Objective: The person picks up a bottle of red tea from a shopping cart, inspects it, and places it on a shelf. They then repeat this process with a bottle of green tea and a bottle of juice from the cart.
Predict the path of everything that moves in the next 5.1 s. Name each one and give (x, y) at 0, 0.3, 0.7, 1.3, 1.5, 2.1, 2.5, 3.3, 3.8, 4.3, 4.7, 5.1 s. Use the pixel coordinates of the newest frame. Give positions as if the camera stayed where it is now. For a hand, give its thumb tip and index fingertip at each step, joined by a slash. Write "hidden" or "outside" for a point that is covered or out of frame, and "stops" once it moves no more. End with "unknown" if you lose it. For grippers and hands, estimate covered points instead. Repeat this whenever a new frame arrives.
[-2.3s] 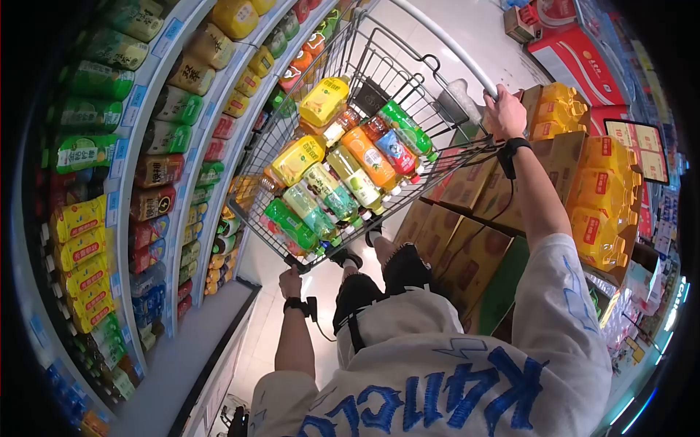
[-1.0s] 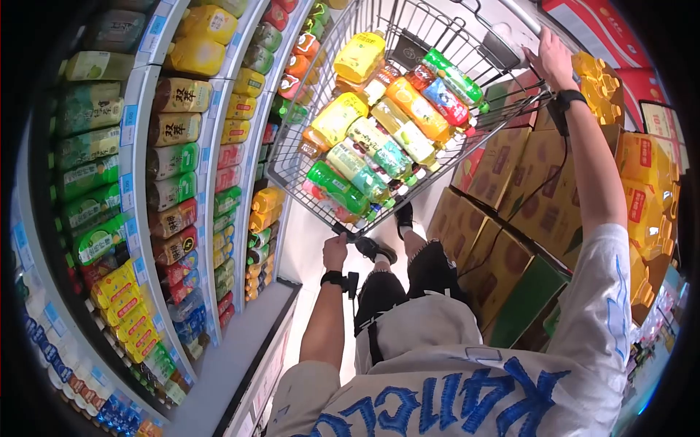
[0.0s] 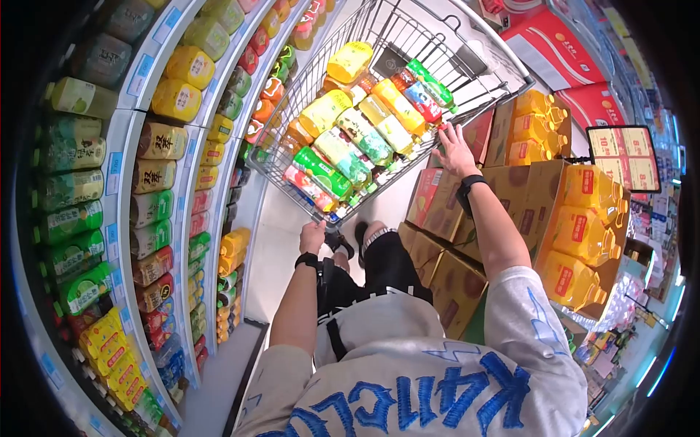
wire shopping cart: (377, 115) (376, 96) (381, 81) stops
red-label iced tea bottle: (419, 98) (419, 98) (419, 98) (399, 89) (397, 89) (348, 116) (297, 214) (198, 317) (191, 317) (176, 322) (168, 314) (158, 300)
left hand: (322, 222)/(321, 228) (324, 209)/(322, 218) (311, 188)/(300, 186) (413, 52)/(401, 46) (408, 55)/(399, 45) (308, 70)/(303, 65) (257, 293)/(267, 240) (201, 418)/(184, 398) (187, 422)/(165, 403) (162, 413)/(146, 397) (140, 393)/(133, 381) (134, 387)/(123, 369)
right hand: (436, 151)/(442, 130) (435, 132)/(440, 115) (441, 109)/(447, 105) (436, 87)/(445, 80) (436, 89)/(443, 80) (408, 72)/(401, 42) (239, 201)/(214, 136) (222, 420)/(208, 403) (212, 416)/(182, 390) (172, 411)/(178, 398) (145, 366)/(157, 364) (158, 373)/(156, 365)

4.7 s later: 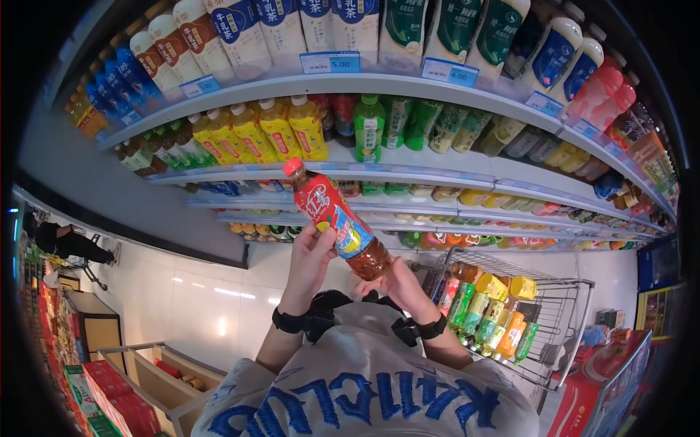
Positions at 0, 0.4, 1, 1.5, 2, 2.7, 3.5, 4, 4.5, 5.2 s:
red-label iced tea bottle: (339, 222) (358, 211) (349, 216) (350, 221) (354, 226) (378, 255) (365, 254) (348, 226) (341, 220) (333, 159)
left hand: (329, 230)/(334, 218) (344, 229)/(345, 207) (348, 236)/(348, 211) (352, 239)/(348, 216) (360, 239)/(344, 208) (371, 289)/(361, 231) (322, 219)/(341, 204) (334, 233)/(357, 235) (330, 208)/(323, 176) (317, 179)/(314, 154)
right hand: (391, 259)/(362, 253) (387, 272)/(369, 256) (396, 264)/(361, 255) (385, 272)/(383, 234) (390, 276)/(382, 242) (369, 293)/(363, 255) (426, 297)/(383, 242) (402, 258)/(370, 211) (352, 247)/(365, 208) (333, 167)/(338, 138)

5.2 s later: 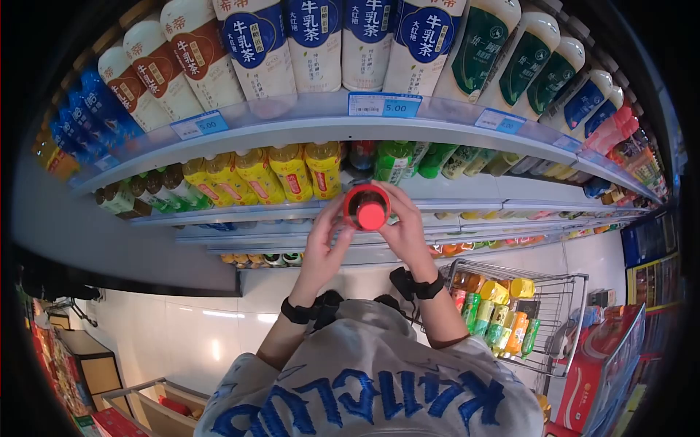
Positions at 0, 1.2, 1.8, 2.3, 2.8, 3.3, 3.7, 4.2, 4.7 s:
red-label iced tea bottle: (367, 208) (358, 171) (358, 166) stops
left hand: (353, 232)/(344, 202) (357, 216)/(344, 182) (355, 237)/(362, 211) (400, 270)/(414, 259) (467, 338)/(478, 330) (496, 325)/(501, 317) (510, 316)/(512, 312) (535, 332)/(536, 327) (542, 332)/(541, 321)
right hand: (370, 218)/(374, 186) (365, 201)/(371, 180) (370, 231)/(378, 210) (416, 301)/(424, 287) (457, 357)/(465, 345) (474, 348)/(481, 336) (480, 342)/(483, 338) (521, 353)/(520, 352) (534, 352)/(531, 348)

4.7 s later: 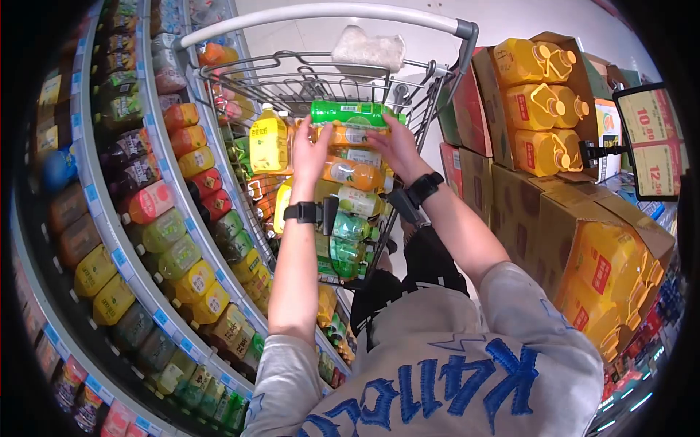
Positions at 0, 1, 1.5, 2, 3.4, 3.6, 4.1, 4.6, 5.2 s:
green kumquat lemon drink bottle: (353, 115) (299, 264) (322, 372) (334, 416) (325, 436) outside outside outside (323, 436)
left hand: (329, 127)/(310, 117) (290, 313)/(267, 300) (343, 394)/(312, 382) outside/(333, 433) outside outside stops
right hand: (383, 117)/(376, 119) (300, 253)/(297, 245) (312, 403)/(298, 394) (352, 433)/(351, 422) outside outside outside outside outside

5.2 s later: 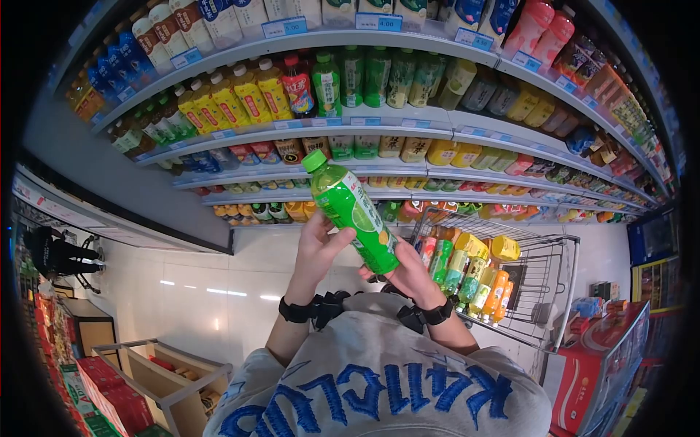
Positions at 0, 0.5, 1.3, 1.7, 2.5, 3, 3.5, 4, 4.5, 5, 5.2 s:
green kumquat lemon drink bottle: (352, 214) (355, 213) (383, 239) (363, 228) (362, 211) (370, 222) (415, 210) (394, 153) (361, 93) (356, 86) (353, 87)
left hand: (351, 230)/(343, 202) (351, 219)/(345, 200) (376, 272)/(368, 212) (362, 232)/(338, 178) (322, 211)/(355, 219) (328, 197)/(336, 182) (397, 201)/(384, 171) (395, 172)/(378, 146) (358, 124)/(341, 100) (357, 128)/(343, 101) (358, 128)/(345, 107)
right hand: (400, 244)/(368, 235) (371, 264)/(377, 230) (383, 276)/(368, 245) (379, 281)/(369, 239) (428, 251)/(379, 193) (426, 243)/(390, 215) (424, 250)/(417, 221) (392, 196)/(396, 158) (351, 106)/(360, 89) (348, 106)/(366, 89) (349, 107)/(367, 90)

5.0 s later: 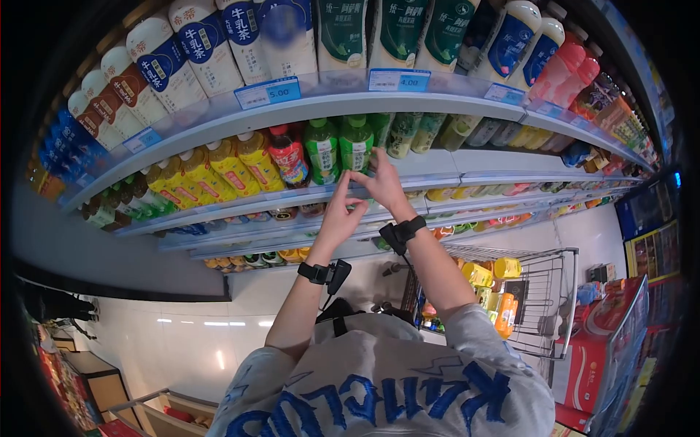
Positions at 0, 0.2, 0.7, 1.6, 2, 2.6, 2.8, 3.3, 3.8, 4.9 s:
green kumquat lemon drink bottle: (451, 297) (451, 297) (451, 297) (456, 302) (469, 309) (494, 305) (454, 317) (387, 322) (412, 316) (417, 314)
left hand: (365, 202)/(345, 168) (367, 202)/(347, 173) (430, 266)/(423, 241) (457, 290)/(454, 273) (466, 291)/(459, 286) (451, 324)/(441, 292) (451, 332)/(441, 304) (378, 320)/(382, 306) (404, 332)/(393, 297) (404, 324)/(402, 298)
right hand: (352, 174)/(369, 148) (353, 175)/(371, 149) (429, 292)/(443, 280) (450, 326)/(444, 325) (470, 329)/(462, 334) (491, 300)/(495, 289) (456, 316)/(464, 302) (441, 330)/(405, 332) (451, 350)/(448, 310) (471, 312)/(434, 310)

